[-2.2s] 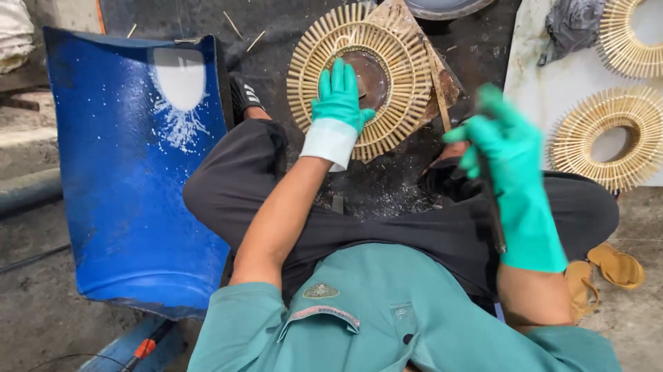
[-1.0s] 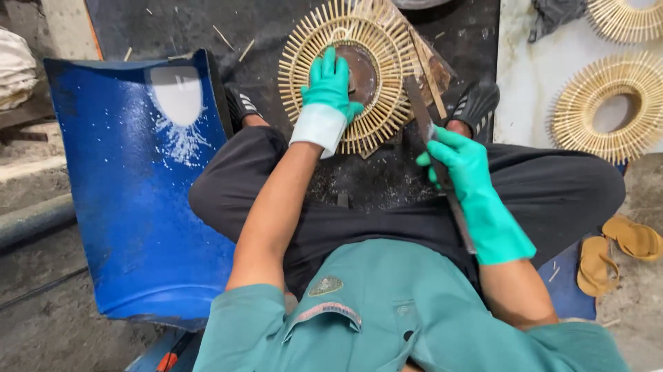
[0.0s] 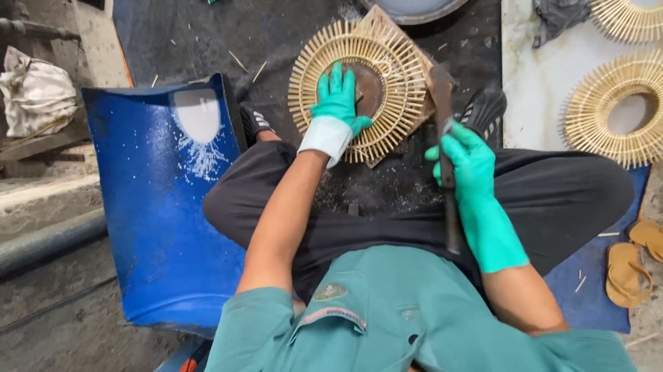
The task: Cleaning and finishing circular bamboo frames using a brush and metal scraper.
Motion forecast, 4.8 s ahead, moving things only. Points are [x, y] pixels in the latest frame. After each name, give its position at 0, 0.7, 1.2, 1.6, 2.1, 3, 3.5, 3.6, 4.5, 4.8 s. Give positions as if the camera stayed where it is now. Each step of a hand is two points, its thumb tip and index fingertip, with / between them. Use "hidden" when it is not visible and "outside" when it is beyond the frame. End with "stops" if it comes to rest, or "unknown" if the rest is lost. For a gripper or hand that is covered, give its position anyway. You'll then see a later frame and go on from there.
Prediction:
long flat metal scraper: [446, 161] [441, 165] [444, 156] [424, 150] [444, 150] [438, 144] [439, 148] [447, 175] [450, 72] [403, 40]
left hand: [369, 123]/[347, 67] [364, 128]/[354, 72] [366, 125]/[338, 75] [379, 126]/[347, 75] [376, 128]/[347, 76] [378, 126]/[340, 80] [373, 132]/[346, 75] [371, 133]/[346, 75] [321, 99]/[317, 84] [322, 93]/[316, 81]
right hand: [442, 140]/[437, 126] [438, 145]/[436, 132] [438, 135]/[436, 118] [420, 133]/[417, 120] [442, 134]/[439, 122] [436, 124]/[434, 108] [434, 130]/[431, 116] [441, 132]/[438, 120] [449, 68]/[461, 39] [437, 51]/[440, 38]

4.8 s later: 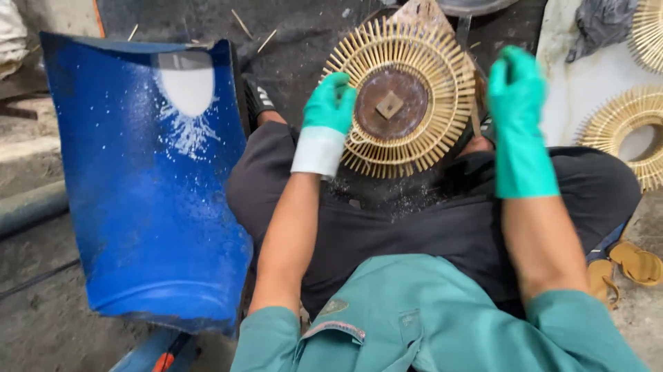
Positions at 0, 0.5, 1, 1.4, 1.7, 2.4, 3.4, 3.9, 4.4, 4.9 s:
round bamboo frame with brown center disc: [396, 98] [387, 106] [388, 102] [393, 99] [383, 100] [381, 93] [375, 102] [372, 125] [397, 120] [373, 121]
left hand: [353, 90]/[348, 75] [386, 67]/[366, 69] [345, 75]/[339, 72] [349, 87]/[346, 70] [387, 172]/[402, 153] [316, 121]/[307, 106] [387, 127]/[387, 87] [379, 136]/[361, 119] [379, 128]/[371, 113] [259, 124]/[306, 98]
right hand: [491, 69]/[496, 55] [404, 76]/[427, 85] [421, 79]/[443, 95] [431, 69]/[443, 97] [469, 30]/[487, 44] [445, 73]/[452, 79] [437, 88]/[460, 85] unknown

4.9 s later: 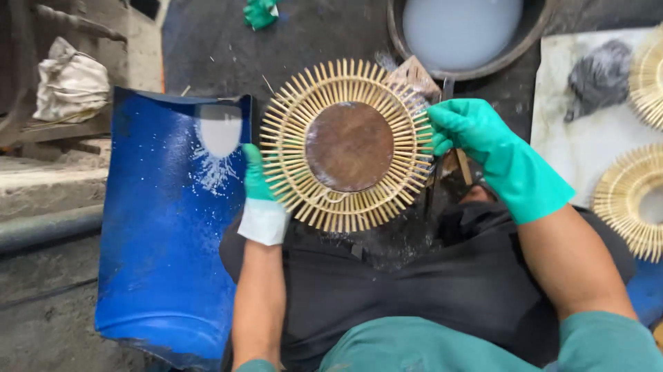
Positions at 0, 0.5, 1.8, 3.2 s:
round bamboo frame with brown center disc: [347, 146] [361, 153] [381, 165] [381, 151]
left hand: [248, 147]/[288, 127] [312, 187]/[302, 196] [358, 153]/[338, 126] [371, 152]/[342, 113]
right hand: [434, 111]/[425, 118] [424, 100]/[421, 100] [411, 96]/[431, 104] [424, 94]/[443, 104]

